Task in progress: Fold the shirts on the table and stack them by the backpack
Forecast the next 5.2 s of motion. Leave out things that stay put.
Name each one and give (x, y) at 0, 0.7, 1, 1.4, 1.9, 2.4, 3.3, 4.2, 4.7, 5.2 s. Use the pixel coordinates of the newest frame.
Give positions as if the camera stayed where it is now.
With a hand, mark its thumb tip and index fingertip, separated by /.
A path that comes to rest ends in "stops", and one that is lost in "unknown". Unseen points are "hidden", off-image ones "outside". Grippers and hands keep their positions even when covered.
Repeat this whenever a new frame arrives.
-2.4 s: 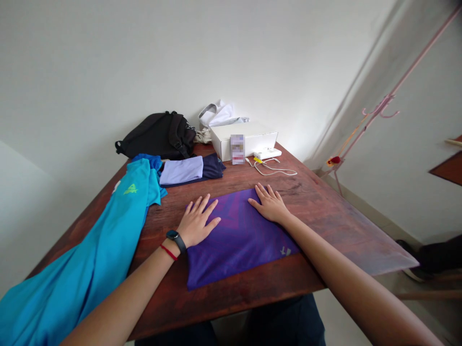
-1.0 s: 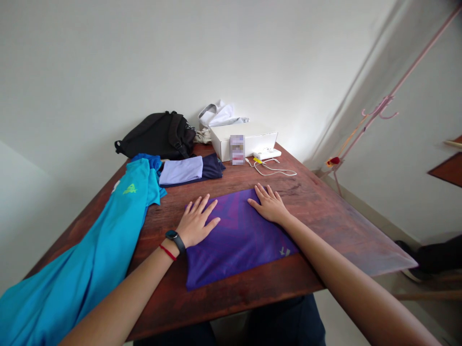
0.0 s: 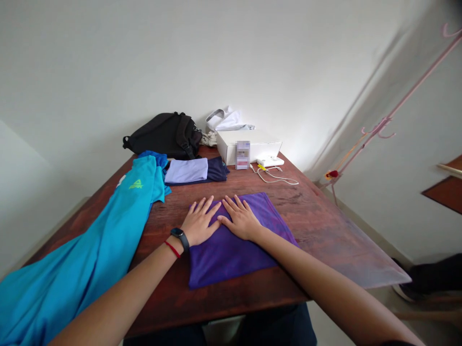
right hand: (219, 218)/(222, 200) (253, 205)/(257, 192) unknown

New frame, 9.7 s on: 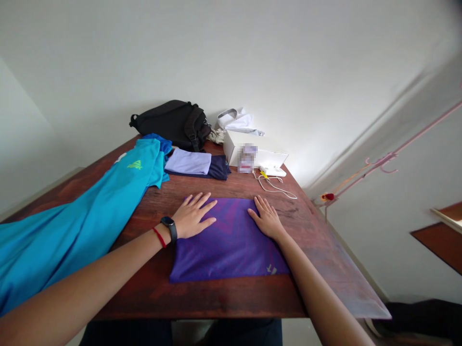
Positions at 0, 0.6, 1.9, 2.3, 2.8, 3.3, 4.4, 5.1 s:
purple shirt: (228, 237) (224, 237) (209, 263) (208, 261) (209, 263) (217, 258) (223, 271) (232, 265)
left hand: (214, 219)/(217, 202) (203, 205)/(205, 194) (158, 274)/(172, 249) (137, 303)/(149, 279) (133, 300)/(148, 276) (146, 281)/(151, 276) (145, 303)/(160, 299) (202, 230)/(201, 232)

